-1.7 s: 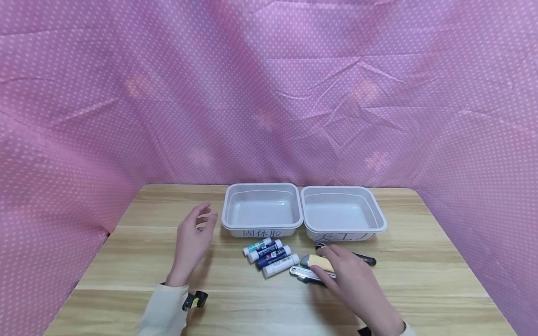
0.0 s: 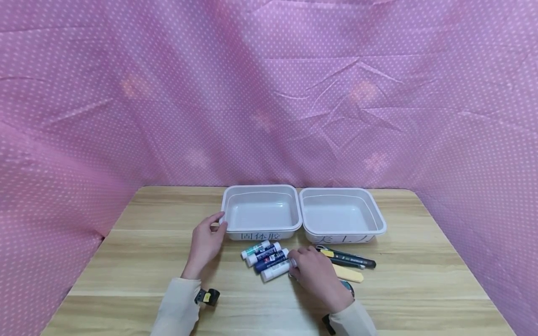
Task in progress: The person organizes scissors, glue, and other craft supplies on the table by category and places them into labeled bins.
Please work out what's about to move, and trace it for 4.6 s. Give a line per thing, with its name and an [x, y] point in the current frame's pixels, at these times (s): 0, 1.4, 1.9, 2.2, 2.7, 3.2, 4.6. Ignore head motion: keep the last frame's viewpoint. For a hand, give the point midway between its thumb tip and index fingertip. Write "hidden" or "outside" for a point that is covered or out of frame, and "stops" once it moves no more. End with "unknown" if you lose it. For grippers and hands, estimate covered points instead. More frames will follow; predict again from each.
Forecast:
white glue stick: [278, 270] [277, 270] [279, 266] [278, 264] [279, 259] [280, 245] [277, 226]
right hand: [287, 265] [284, 265] [284, 260] [285, 258] [286, 254] [284, 242] [285, 227]

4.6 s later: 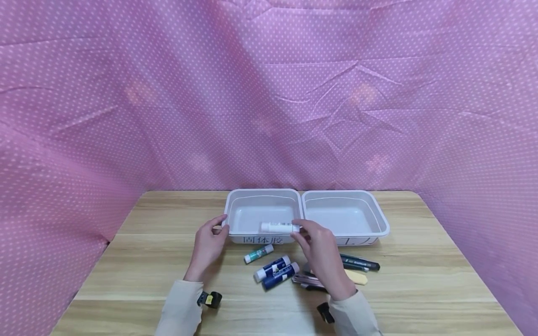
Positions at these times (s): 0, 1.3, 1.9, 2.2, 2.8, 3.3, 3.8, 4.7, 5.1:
white glue stick: [280, 228] [281, 221] [293, 227] [291, 225] [273, 230] stops
right hand: [288, 228] [286, 221] [283, 223] [283, 223] [279, 226] [279, 229] [281, 236] [274, 263] [274, 264]

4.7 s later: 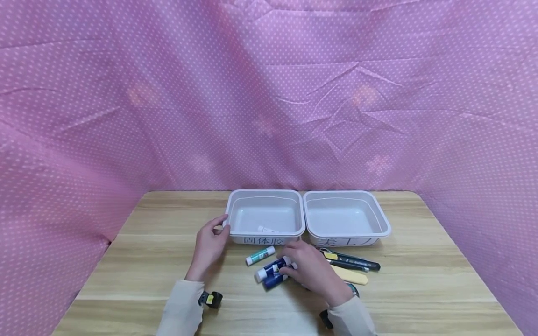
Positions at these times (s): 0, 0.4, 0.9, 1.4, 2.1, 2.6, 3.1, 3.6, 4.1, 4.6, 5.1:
dark blue glue stick with blue cap: [278, 278] [278, 278] [279, 277] [279, 278] [279, 281] [280, 282] [279, 281] [277, 271] [275, 262] [275, 243] [276, 229]
right hand: [275, 263] [275, 264] [276, 268] [275, 273] [276, 276] [277, 278] [276, 276] [275, 268] [273, 259] [274, 242] [276, 228]

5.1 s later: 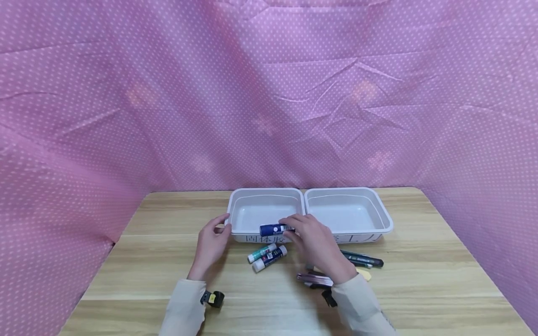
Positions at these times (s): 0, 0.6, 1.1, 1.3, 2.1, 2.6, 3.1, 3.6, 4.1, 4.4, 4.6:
dark blue glue stick with blue cap: [277, 229] [277, 213] [280, 209] [280, 210] [279, 215] [287, 217] stops
right hand: [277, 228] [277, 213] [277, 209] [277, 210] [277, 216] [278, 217] [275, 217] [267, 227] [262, 240] stops

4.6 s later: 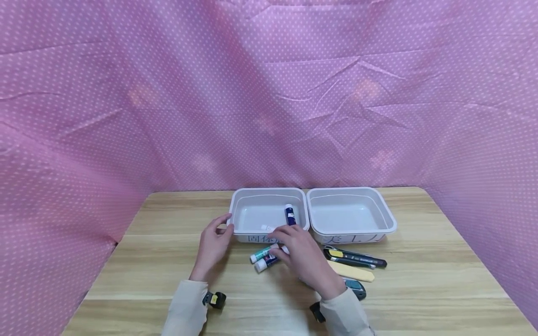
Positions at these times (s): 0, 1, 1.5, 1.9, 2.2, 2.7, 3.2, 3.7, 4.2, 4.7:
right hand: [264, 243] [264, 250] [263, 256] [266, 260] [268, 261] [270, 262] [271, 267] [269, 269] [266, 265] [265, 257]

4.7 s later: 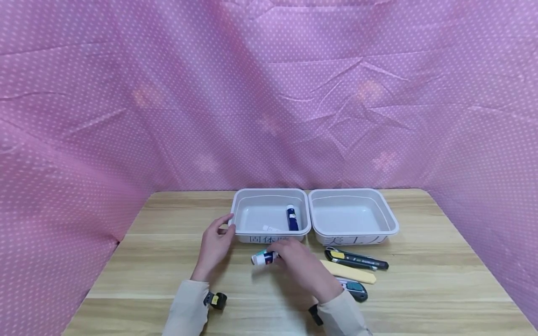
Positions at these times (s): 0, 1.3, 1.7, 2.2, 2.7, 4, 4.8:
blue glue stick with white cap: [270, 258] [282, 218] [282, 216] [284, 219] [284, 220] [282, 223] [279, 225]
right hand: [267, 257] [278, 220] [278, 217] [280, 219] [280, 220] [279, 222] [271, 233]

